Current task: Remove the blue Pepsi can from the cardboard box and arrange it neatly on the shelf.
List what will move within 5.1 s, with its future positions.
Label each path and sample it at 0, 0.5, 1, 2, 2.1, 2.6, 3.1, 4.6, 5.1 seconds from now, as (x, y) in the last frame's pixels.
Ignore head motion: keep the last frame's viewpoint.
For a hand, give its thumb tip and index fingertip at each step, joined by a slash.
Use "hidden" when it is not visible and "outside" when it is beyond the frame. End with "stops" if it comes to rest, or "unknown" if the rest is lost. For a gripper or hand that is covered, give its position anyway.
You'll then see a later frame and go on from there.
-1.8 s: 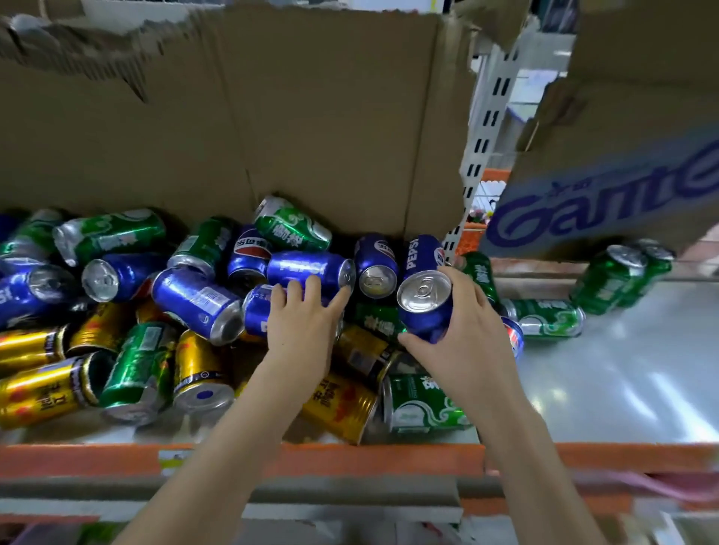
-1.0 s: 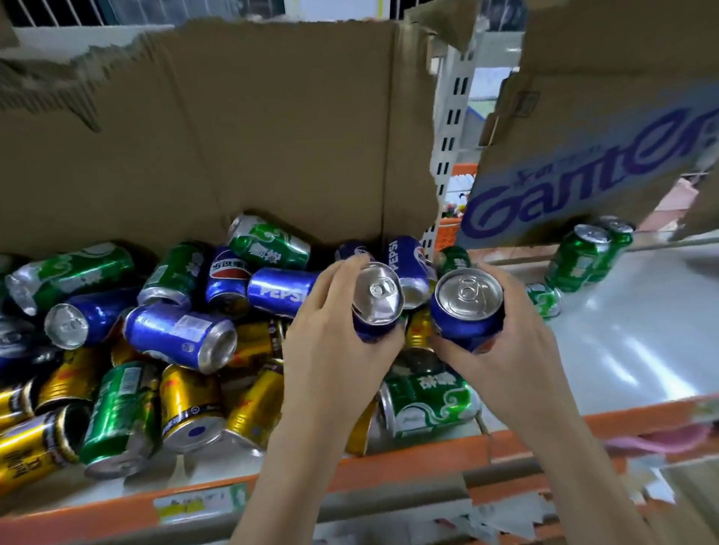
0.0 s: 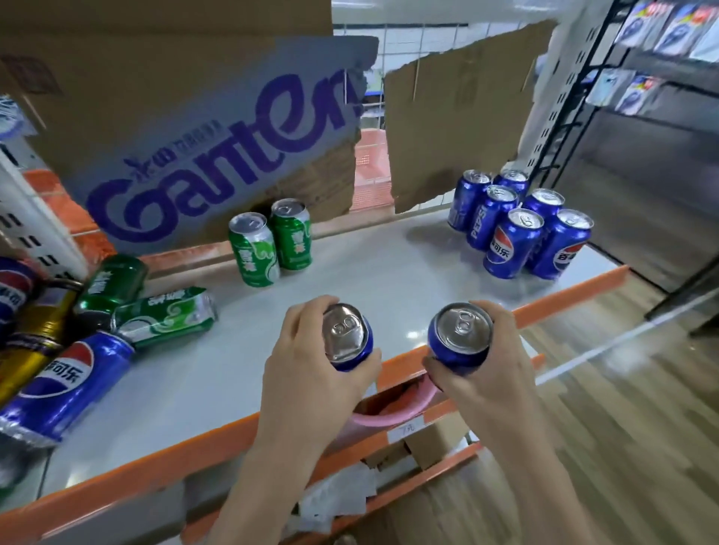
blue Pepsi can: (461, 337) (460, 285) (470, 245) (453, 218) stops
blue Pepsi can: (347, 336) (363, 268) (433, 211) (440, 197) stops
left hand: (381, 355)/(345, 299) (385, 281)/(364, 232) (456, 205)/(439, 167) (404, 272)/(380, 283) (395, 271)/(370, 294) (212, 436)/(199, 456) outside outside outside
right hand: (425, 367)/(459, 308) (435, 290)/(459, 241) (463, 244)/(475, 200) (448, 218)/(450, 189) (436, 225)/(437, 196) (301, 381)/(307, 356) outside outside outside

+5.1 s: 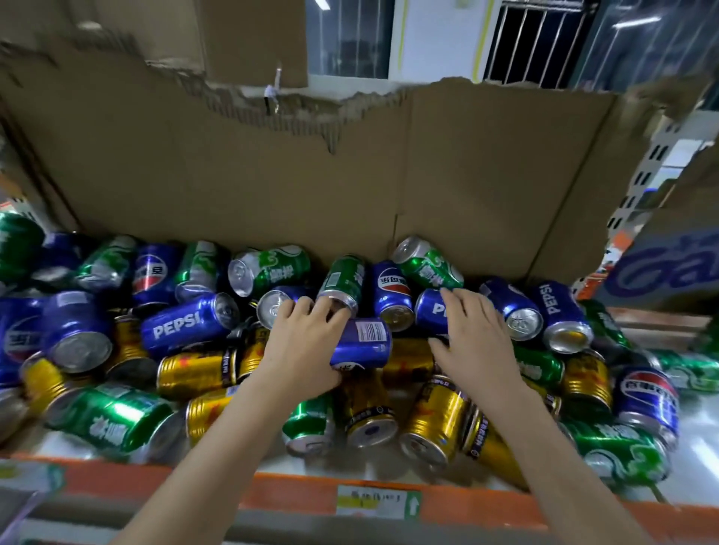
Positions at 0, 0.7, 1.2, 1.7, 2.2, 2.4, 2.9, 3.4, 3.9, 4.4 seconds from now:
blue Pepsi can: (354, 344) (358, 338) (644, 446) outside outside outside outside outside outside hidden
blue Pepsi can: (447, 311) (451, 301) outside outside outside outside outside outside outside hidden
left hand: (350, 362)/(354, 295) (363, 376)/(338, 310) (652, 493)/(617, 394) outside outside outside outside outside outside outside
right hand: (428, 331)/(441, 280) (427, 320)/(449, 265) outside outside outside outside outside outside outside outside

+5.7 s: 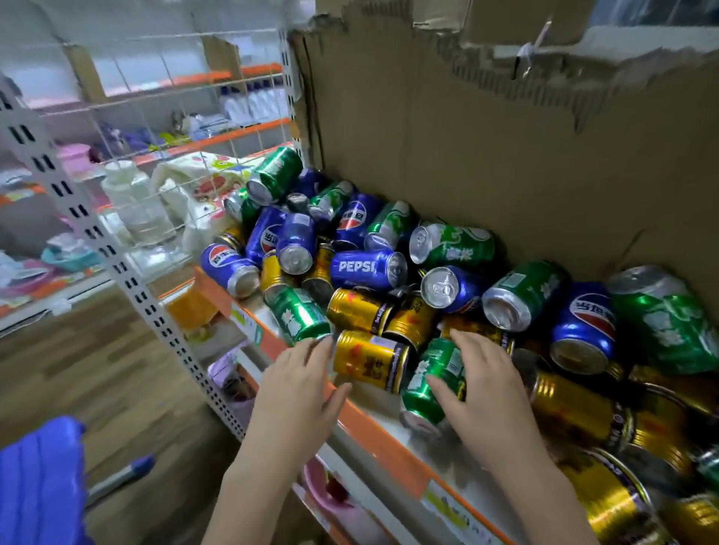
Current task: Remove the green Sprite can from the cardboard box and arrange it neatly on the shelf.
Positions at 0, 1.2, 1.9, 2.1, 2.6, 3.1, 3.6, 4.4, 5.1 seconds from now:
green Sprite can: (452, 244) (451, 248) (396, 255) (405, 251) outside hidden hidden hidden hidden
green Sprite can: (524, 294) (524, 294) (524, 287) (538, 282) outside hidden hidden hidden hidden
left hand: (350, 388)/(332, 339) (427, 266)/(456, 219) (373, 286)/(388, 224) (382, 279)/(396, 218) outside unknown
right hand: (425, 371)/(447, 321) (492, 349)/(543, 325) (488, 310)/(511, 262) (493, 300)/(523, 254) outside unknown

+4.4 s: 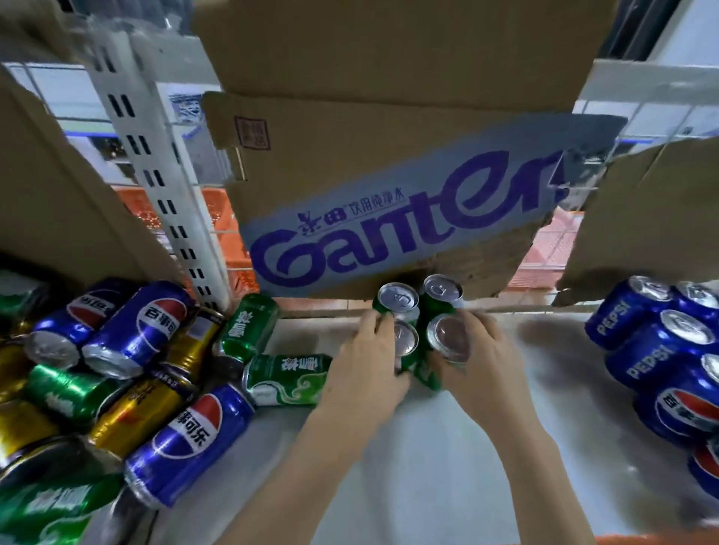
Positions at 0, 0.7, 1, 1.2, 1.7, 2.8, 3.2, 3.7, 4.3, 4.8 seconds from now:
green Sprite can: (402, 346) (394, 362) stops
left hand: (413, 358)/(395, 296) (354, 485)/(311, 405) outside outside unknown
right hand: (429, 355)/(452, 305) (402, 425)/(421, 386) outside/(199, 522) outside outside outside outside outside outside outside

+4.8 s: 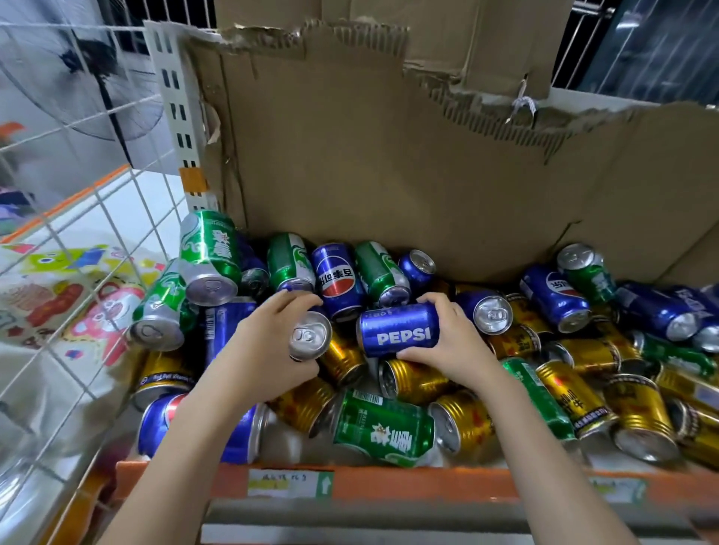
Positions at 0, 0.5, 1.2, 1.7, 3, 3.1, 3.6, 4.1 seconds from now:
blue Pepsi can: (307, 333) (408, 309) outside outside outside outside outside outside
blue Pepsi can: (399, 328) (504, 354) outside outside outside outside outside outside
left hand: (317, 357)/(326, 291) (434, 324)/(411, 266) outside outside outside outside outside outside
right hand: (398, 354)/(415, 300) (481, 381)/(526, 317) outside outside outside outside outside outside

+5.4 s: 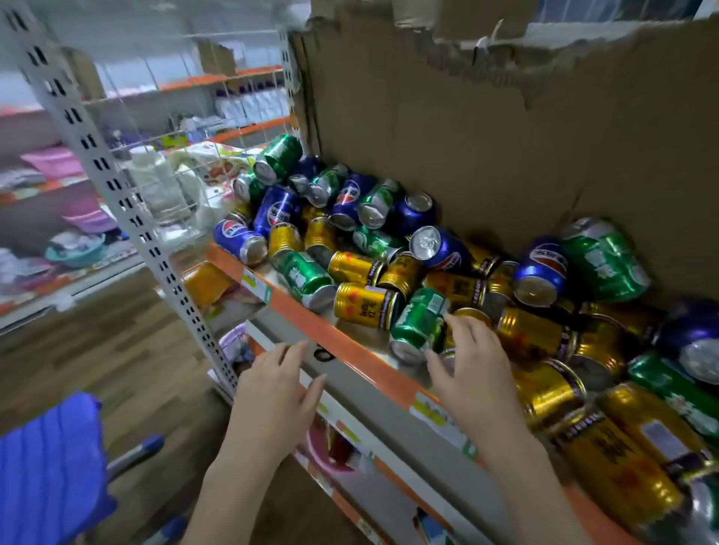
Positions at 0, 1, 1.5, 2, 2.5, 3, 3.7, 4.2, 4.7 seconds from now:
blue Pepsi can: (439, 248) (412, 229) (419, 225) (379, 221) (474, 266) outside hidden hidden hidden
blue Pepsi can: (540, 272) (540, 272) (540, 272) (530, 259) (619, 376) hidden hidden hidden hidden
left hand: (327, 368)/(309, 328) (445, 258)/(452, 209) (433, 252)/(434, 218) (395, 255)/(394, 217) (488, 314)/(492, 260) outside unknown
right hand: (429, 351)/(445, 315) (496, 334)/(539, 318) (500, 278)/(561, 258) (500, 268)/(545, 238) (569, 390)/(643, 338) unknown

